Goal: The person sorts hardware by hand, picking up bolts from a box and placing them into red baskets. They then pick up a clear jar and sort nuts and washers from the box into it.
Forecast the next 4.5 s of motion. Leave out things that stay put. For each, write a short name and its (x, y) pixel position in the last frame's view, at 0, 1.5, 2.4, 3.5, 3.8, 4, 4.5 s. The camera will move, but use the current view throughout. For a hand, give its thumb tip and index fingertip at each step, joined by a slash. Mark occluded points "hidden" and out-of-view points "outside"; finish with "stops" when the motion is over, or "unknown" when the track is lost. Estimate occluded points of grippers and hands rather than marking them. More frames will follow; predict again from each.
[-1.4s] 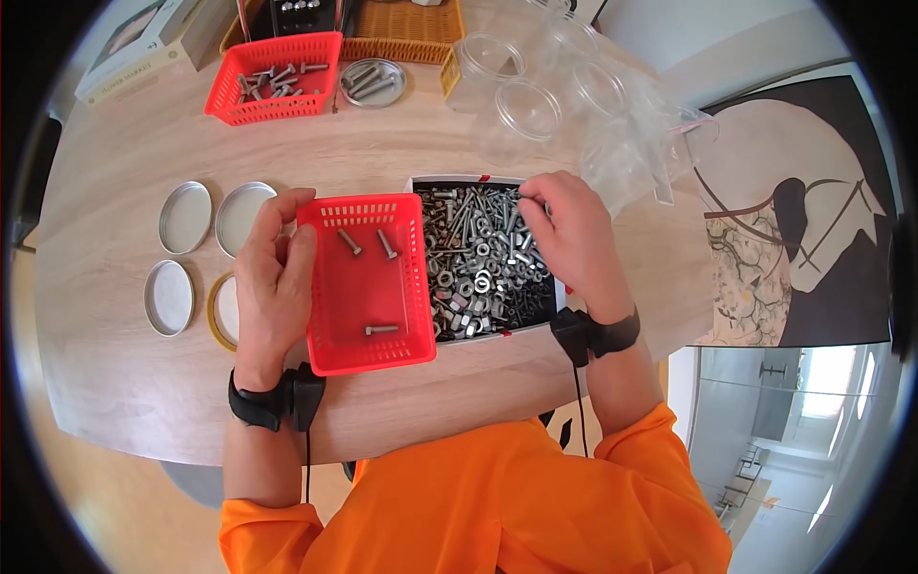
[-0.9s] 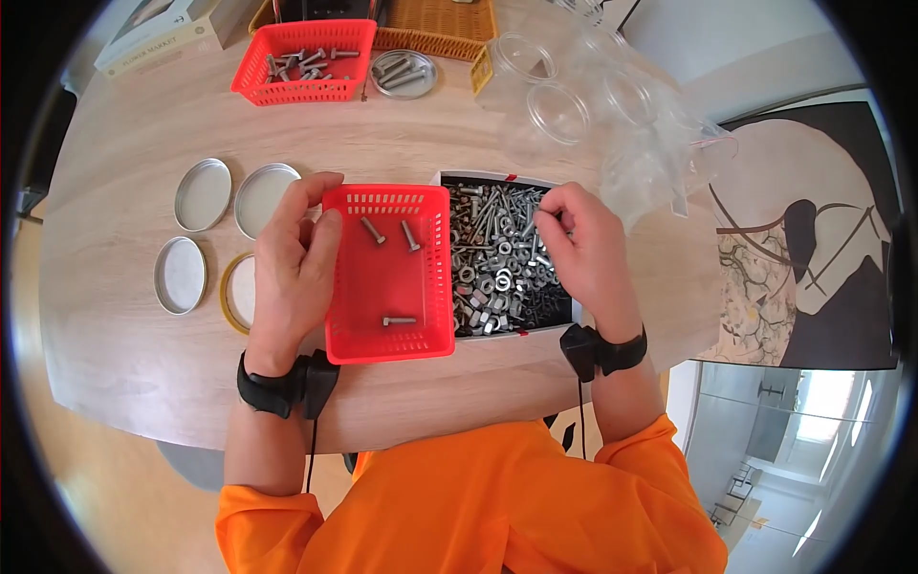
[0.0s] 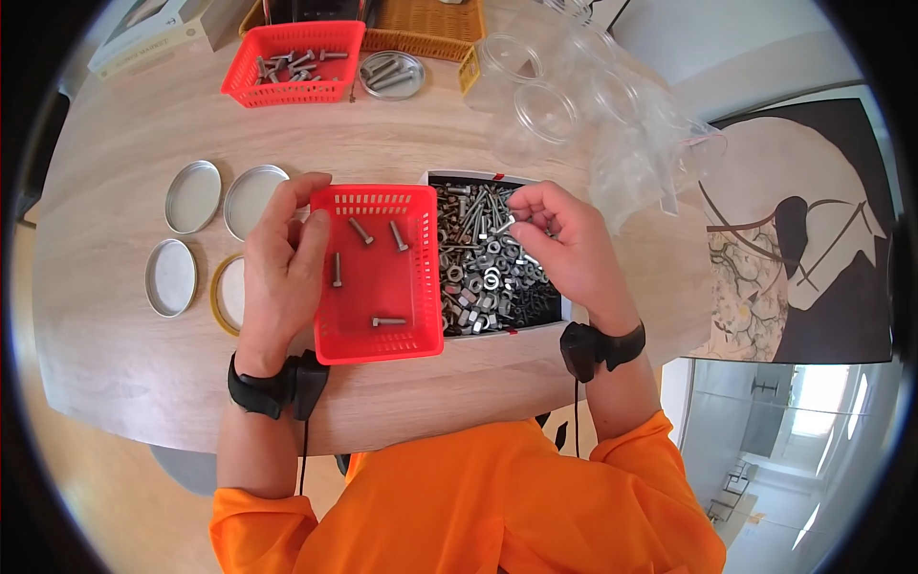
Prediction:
steel hex bolt: (505, 225) (535, 233) (349, 316) stops
steel hex bolt: hidden hidden (520, 240) (363, 321) stops
steel hex bolt: hidden hidden hidden (540, 254) (412, 283) (349, 274) (349, 274)
right hand: (515, 224)/(514, 207) (544, 243)/(547, 233) (521, 241)/(525, 234) (536, 263)/(542, 253) (504, 261)/(501, 246) (564, 248)/(559, 232) (550, 247)/(553, 239)

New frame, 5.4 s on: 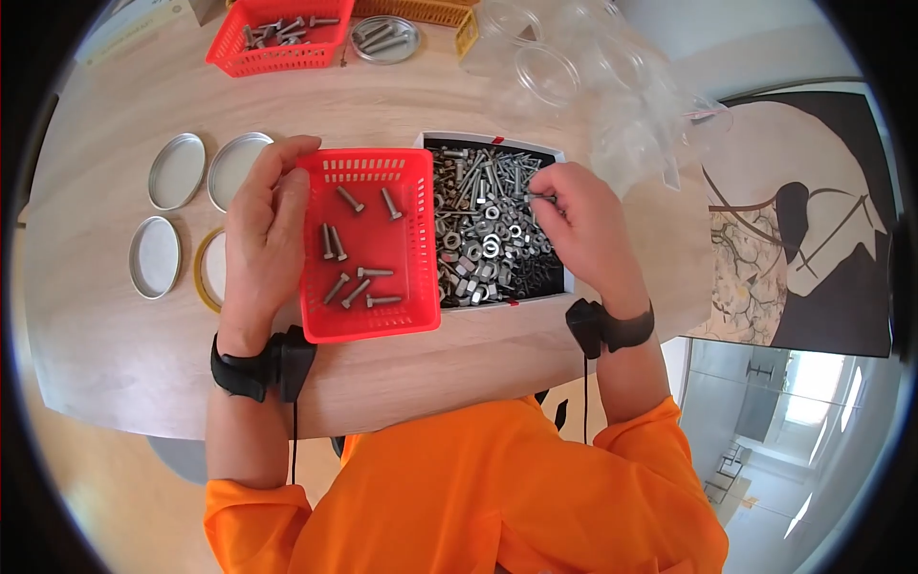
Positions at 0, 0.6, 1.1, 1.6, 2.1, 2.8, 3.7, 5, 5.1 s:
right hand: (540, 203)/(538, 187) (557, 208)/(554, 190) (545, 217)/(545, 204) (533, 215)/(535, 204) (549, 191)/(542, 167) (501, 206)/(494, 194) (523, 217)/(518, 197) (539, 227)/(535, 207) (540, 224)/(537, 203)

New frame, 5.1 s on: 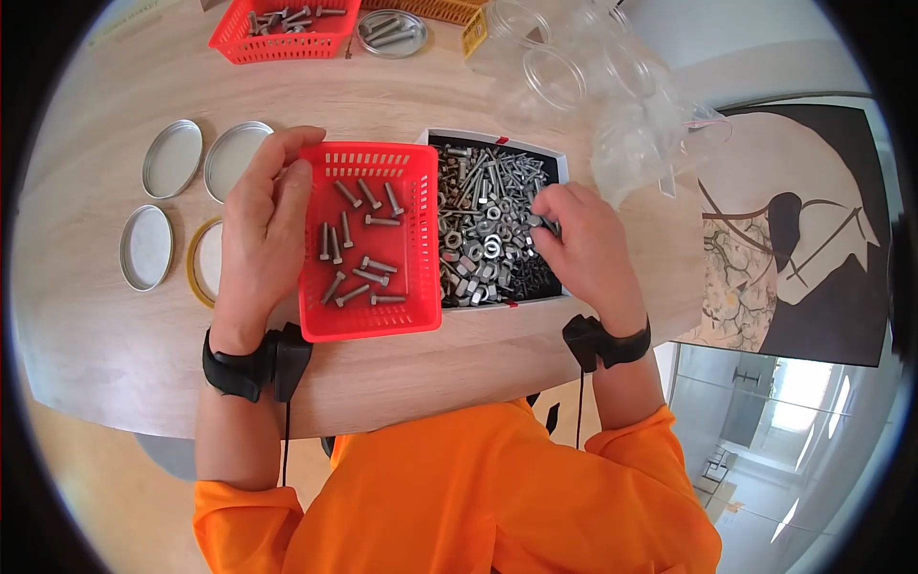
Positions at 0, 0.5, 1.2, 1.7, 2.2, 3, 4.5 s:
right hand: (541, 226)/(539, 205) (561, 193)/(562, 170) (559, 214)/(565, 207) (561, 181)/(560, 170) (538, 202)/(544, 193) (560, 203)/(565, 198) (566, 236)/(560, 218)

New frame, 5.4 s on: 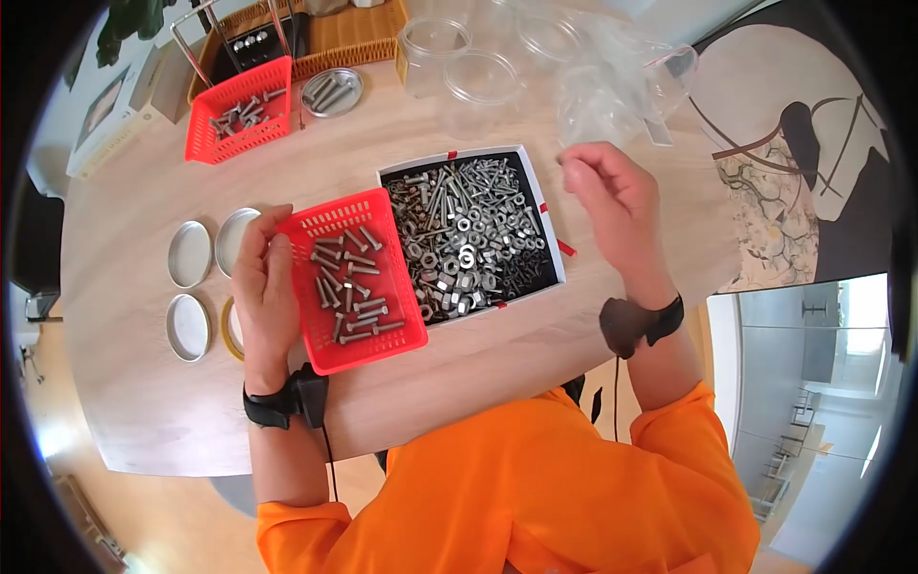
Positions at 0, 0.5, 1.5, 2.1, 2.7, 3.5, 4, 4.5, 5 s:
red plastic basket: (353, 280) (349, 276) (307, 169) (305, 153) stops
silver metal jar lid: (235, 240) (235, 240) (235, 240) (235, 240) (235, 240) (255, 262) (360, 311) (379, 302) (372, 281)
left hand: (277, 238)/(288, 213) (295, 267)/(293, 293) (283, 205)/(301, 203) (313, 183)/(325, 181) (238, 329)/(212, 310) (262, 302)/(260, 299) (344, 303)/(333, 277) (348, 287)/(350, 272) (332, 273)/(340, 253)
right hand: (567, 167)/(562, 162) (561, 190)/(555, 191) (562, 200)/(561, 201) (560, 199)/(558, 199) (558, 200)/(555, 199) (558, 200)/(556, 199) (566, 195)/(562, 191) (536, 213)/(529, 208) (445, 162)/(451, 157)

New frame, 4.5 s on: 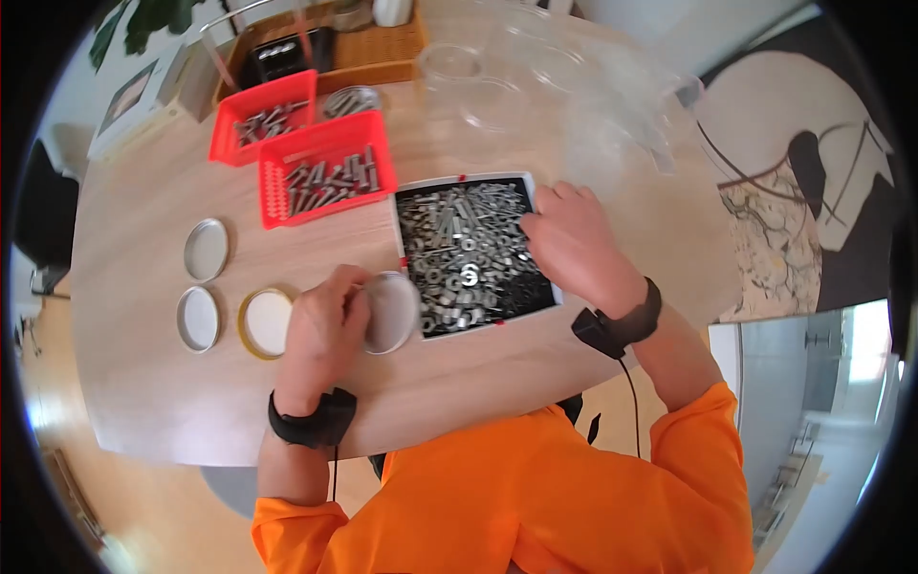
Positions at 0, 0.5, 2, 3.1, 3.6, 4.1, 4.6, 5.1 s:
silver metal jar lid: (386, 311) (372, 290) (387, 284) (391, 284) (391, 285) (390, 285) (386, 283) (358, 268)
short steel bolt: hidden hidden hidden hidden (424, 206) (405, 245) (374, 297) (374, 297)
left hand: (357, 295)/(361, 281) (344, 281)/(352, 262) (355, 272)/(366, 245) (355, 272)/(368, 247) (352, 273)/(368, 248) (354, 273)/(368, 247) (349, 272)/(363, 244) (318, 259)/(330, 231)
right hand: (539, 237)/(533, 231) (456, 184)/(461, 180) (443, 221)/(444, 211) (429, 208)/(434, 196) (451, 208)/(455, 202) (421, 231)/(427, 234) (420, 231)/(431, 222) (485, 213)/(478, 208)

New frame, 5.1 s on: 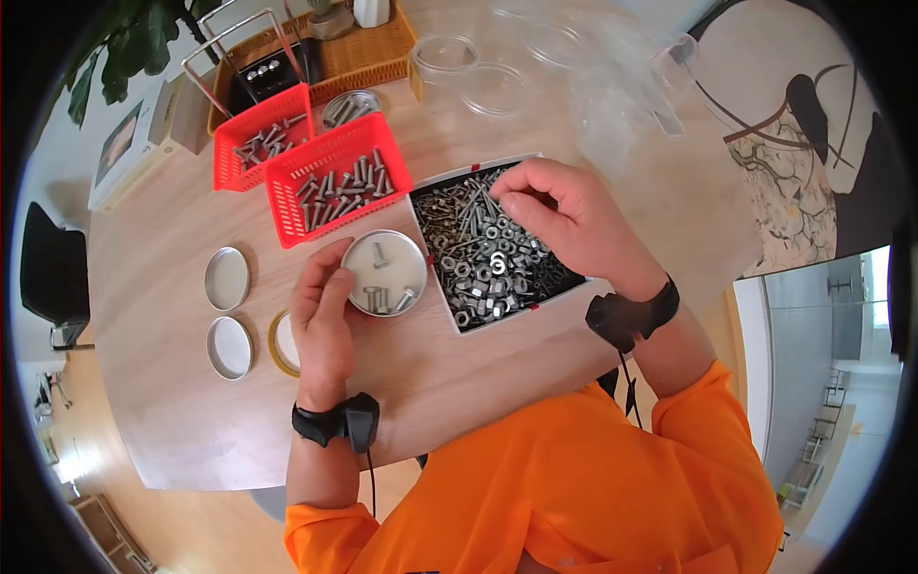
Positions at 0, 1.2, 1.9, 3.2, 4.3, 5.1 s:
red plastic basket: (337, 181) (337, 181) (337, 181) (332, 184) (265, 215) (265, 215)
silver metal jar lid: (384, 273) (385, 273) (390, 271) (389, 283) (384, 254) (370, 160)
left hand: (343, 270)/(350, 240) (343, 269)/(352, 242) (346, 265)/(356, 239) (303, 252)/(293, 241) (396, 298)/(389, 297) (271, 345)/(252, 326)
right hand: (506, 200)/(498, 196) (487, 217)/(487, 207) (449, 240)/(446, 217) (612, 230)/(607, 227) stops

